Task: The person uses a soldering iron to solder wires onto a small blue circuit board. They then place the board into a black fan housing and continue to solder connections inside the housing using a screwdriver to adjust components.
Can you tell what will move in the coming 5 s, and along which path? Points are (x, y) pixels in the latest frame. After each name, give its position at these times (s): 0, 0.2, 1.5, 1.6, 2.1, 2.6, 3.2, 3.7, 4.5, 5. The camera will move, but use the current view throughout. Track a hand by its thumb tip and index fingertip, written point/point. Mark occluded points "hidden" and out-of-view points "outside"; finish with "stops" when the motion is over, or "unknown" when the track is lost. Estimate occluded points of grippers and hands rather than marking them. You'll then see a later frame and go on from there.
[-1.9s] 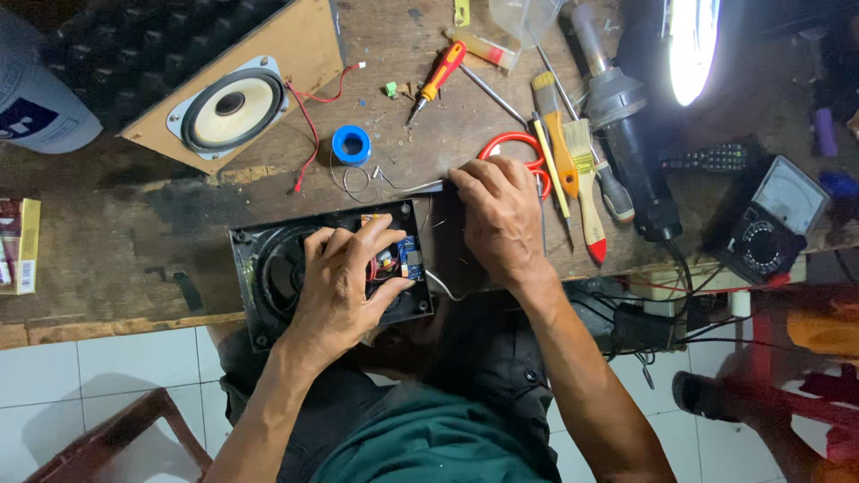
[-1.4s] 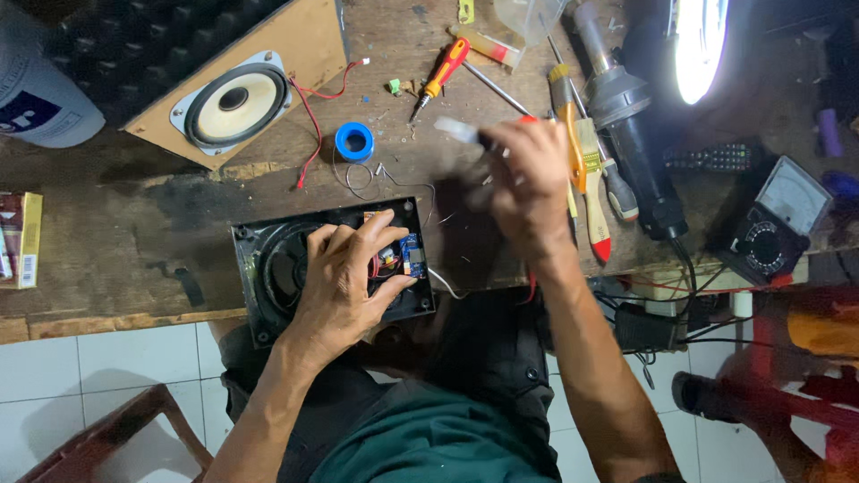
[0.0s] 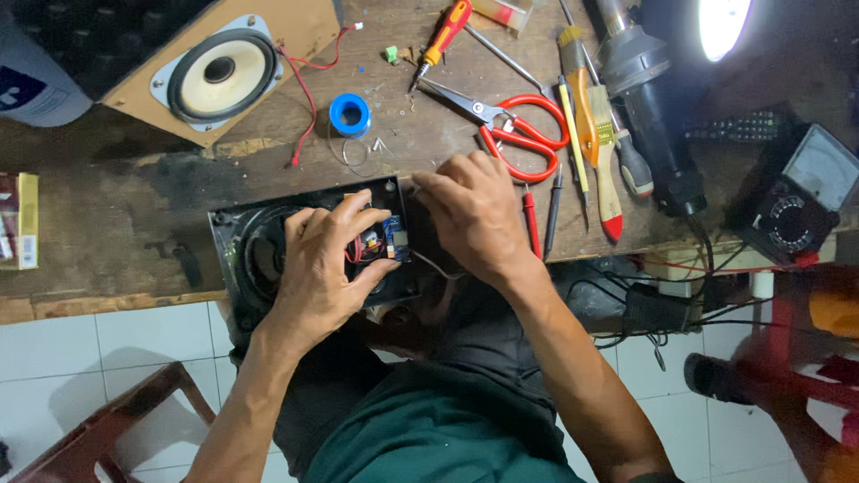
left hand: (397, 265)/(379, 205) (397, 265)/(377, 198) (392, 263)/(371, 205) (390, 263)/(374, 207) (393, 262)/(374, 210) (395, 264)/(378, 210) (398, 264)/(382, 215) (399, 264)/(386, 208) (385, 272)/(382, 229) (384, 271)/(382, 218)
right hand: (419, 190)/(415, 185) (424, 183)/(424, 185) (397, 215)/(401, 214) (397, 218)/(403, 219) (415, 220)/(418, 224) (416, 220)/(420, 223) (407, 219)/(411, 223) (405, 219)/(409, 219) (402, 221)/(411, 239) (398, 220)/(410, 239)

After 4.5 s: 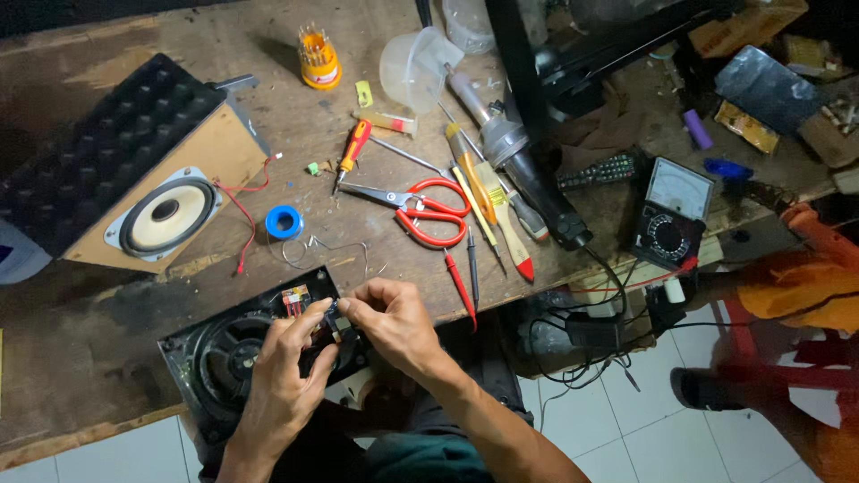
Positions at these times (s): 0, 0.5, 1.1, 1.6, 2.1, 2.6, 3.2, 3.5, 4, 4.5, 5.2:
black plastic housing: (263, 356) (263, 356) (265, 348) (267, 347) (272, 338) (264, 341) (266, 340) (268, 338) (269, 340) (268, 340) (263, 327)
left hand: (334, 351)/(320, 313) (333, 350)/(320, 303) (337, 340)/(310, 298) (332, 335)/(321, 309) (341, 337)/(336, 310) (334, 345)/(327, 299) (338, 343)/(337, 312) (336, 345)/(341, 315) (327, 353)/(331, 322) (339, 344)/(339, 315) (328, 340)/(346, 316)
right hand: (341, 302)/(352, 316) (339, 302)/(353, 316) (361, 307)/(357, 301) (356, 323)/(347, 316) (354, 333)/(347, 318) (349, 337)/(337, 317) (355, 347)/(356, 328) (356, 351)/(359, 328) (371, 338)/(356, 334) (370, 340)/(356, 332) (354, 360)/(353, 324)

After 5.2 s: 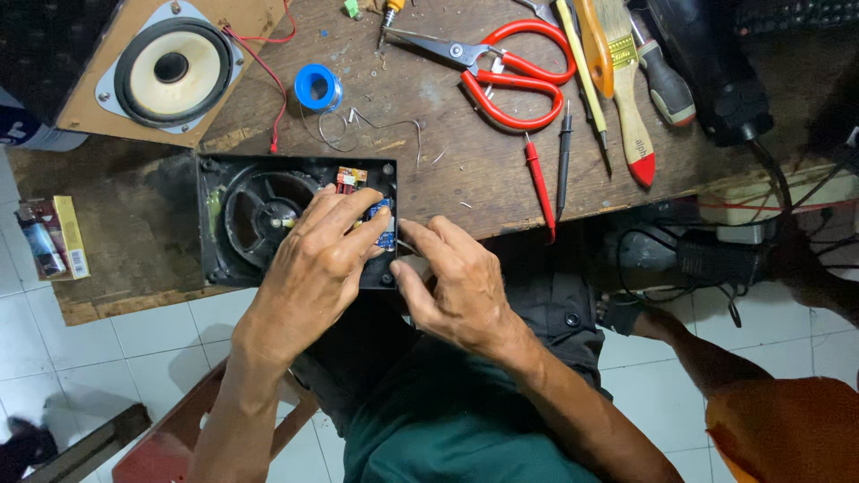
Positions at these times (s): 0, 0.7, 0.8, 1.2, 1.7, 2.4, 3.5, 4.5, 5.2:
black plastic housing: (298, 221) (291, 237) (290, 236) (295, 235) (299, 236) (300, 238) (307, 236) stops
left hand: (369, 243)/(389, 218) (343, 248)/(387, 214) (354, 246)/(387, 216) (373, 247)/(380, 194) (378, 248)/(382, 200) (370, 246)/(369, 200) (383, 238)/(379, 214) stops
right hand: (399, 267)/(399, 226) (406, 263)/(398, 220) (404, 261)/(398, 219) (404, 261)/(398, 221) (405, 262)/(399, 218) (404, 260)/(396, 220) (416, 245)/(407, 231) (425, 240)/(405, 221) (425, 234)/(406, 222)

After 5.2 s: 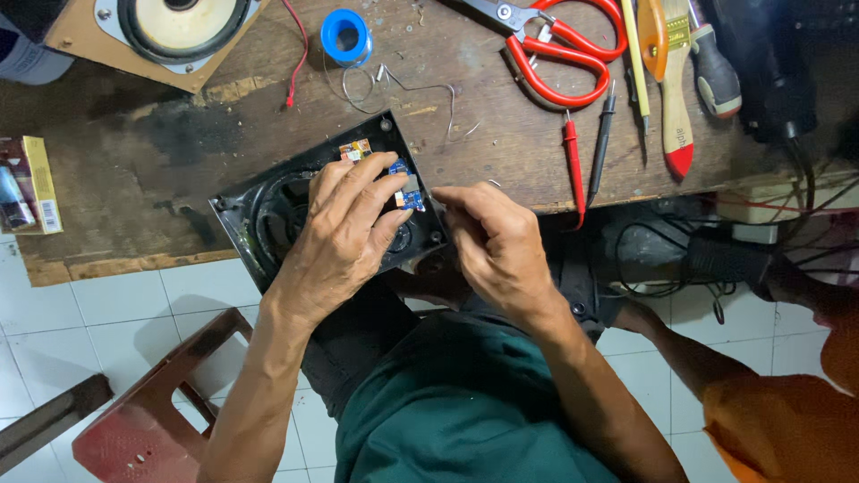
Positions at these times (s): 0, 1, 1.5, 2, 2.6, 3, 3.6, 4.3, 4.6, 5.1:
red multimeter probe: (573, 162) (557, 142) (482, 238) (451, 199) (480, 195) (468, 217) (456, 210) (455, 211) (497, 166) (499, 129)
right hand: (453, 209)/(434, 195) (561, 166)/(549, 162) (462, 244)/(453, 208) (420, 200)/(432, 195) (451, 197)/(450, 198) (452, 218)/(443, 201) (437, 207)/(436, 188) (437, 206)/(430, 184) (494, 170)/(478, 126) (451, 208)/(407, 195)

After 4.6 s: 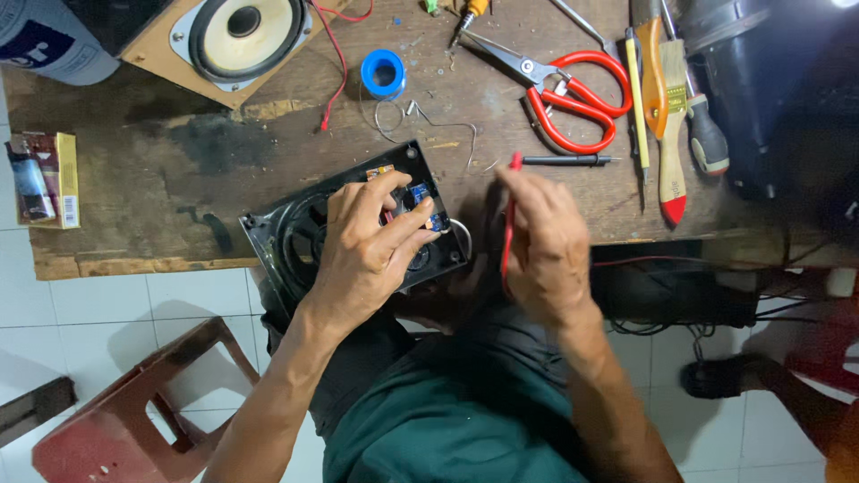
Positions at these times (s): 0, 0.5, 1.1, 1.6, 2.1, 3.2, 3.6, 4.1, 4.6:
red-handled scissors: (550, 83) (550, 83) (550, 83) (521, 107) (504, 126) (464, 133) stops
red multimeter probe: (511, 201) (519, 170) (519, 170) hidden hidden hidden hidden hidden hidden
yellow utility knife: (639, 105) (639, 105) (639, 105) (639, 105) (639, 105) (639, 105) (639, 105) (538, 85) (608, 82)
orange-handled paintbrush: (652, 71) (652, 71) (652, 71) (652, 71) (652, 71) (592, 36) (589, 36) stops
left hand: (435, 228)/(431, 204) (425, 227)/(440, 204) (431, 233)/(439, 209) (435, 232)/(439, 205) (434, 235)/(442, 203) (432, 232)/(438, 206) (429, 233)/(433, 211) (428, 233)/(436, 207) (421, 239)/(423, 181)
right hand: (509, 205)/(499, 165) (467, 237)/(428, 221) (492, 201)/(466, 184) (489, 135)/(478, 103) (478, 172)/(467, 124) (571, 80)/(600, 27) (530, 6)/outside (514, 89)/(515, 46) (437, 225)/(427, 217)

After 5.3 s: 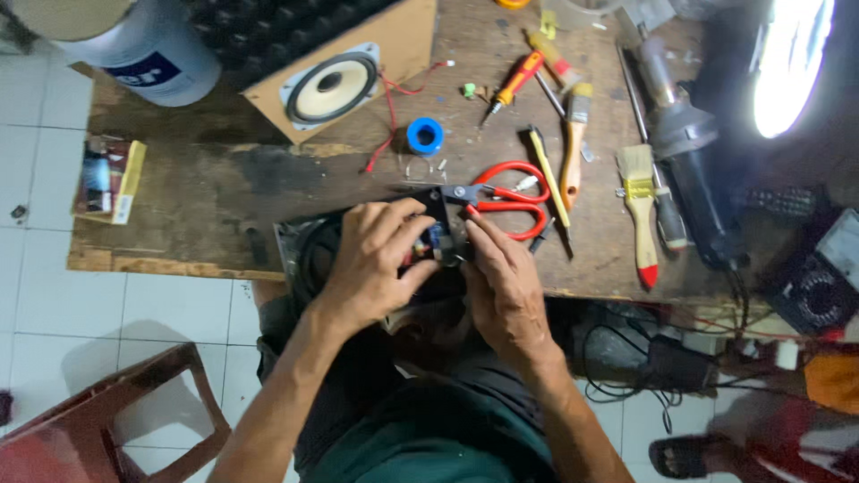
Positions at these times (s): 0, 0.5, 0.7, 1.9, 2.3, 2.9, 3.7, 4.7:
red-handled scissors: (485, 197) (485, 197) (485, 197) (485, 197) (485, 197) (485, 197) (485, 197) (582, 158)
yellow utility knife: (550, 181) (550, 181) (550, 181) (550, 181) (550, 181) (550, 181) (550, 181) (617, 139)
cream paintbrush with red tip: (640, 215) (640, 215) (640, 215) (609, 188) (650, 195) stops
clear plastic cup: (585, 8) (585, 8) (585, 8) (585, 8) (585, 8) (585, 8) (592, 7) (485, 35)
long screwdriver with gray handle: (667, 212) (667, 212) (667, 212) (667, 212) (668, 186) hidden hidden (675, 213)
right hand: (465, 261)/(463, 225) (491, 237)/(504, 204) (489, 228)/(504, 192) (576, 213)/(579, 194) (617, 208)/(634, 191) (592, 110)/(638, 45) (579, 66)/(584, 42) (563, 185)/(546, 164)

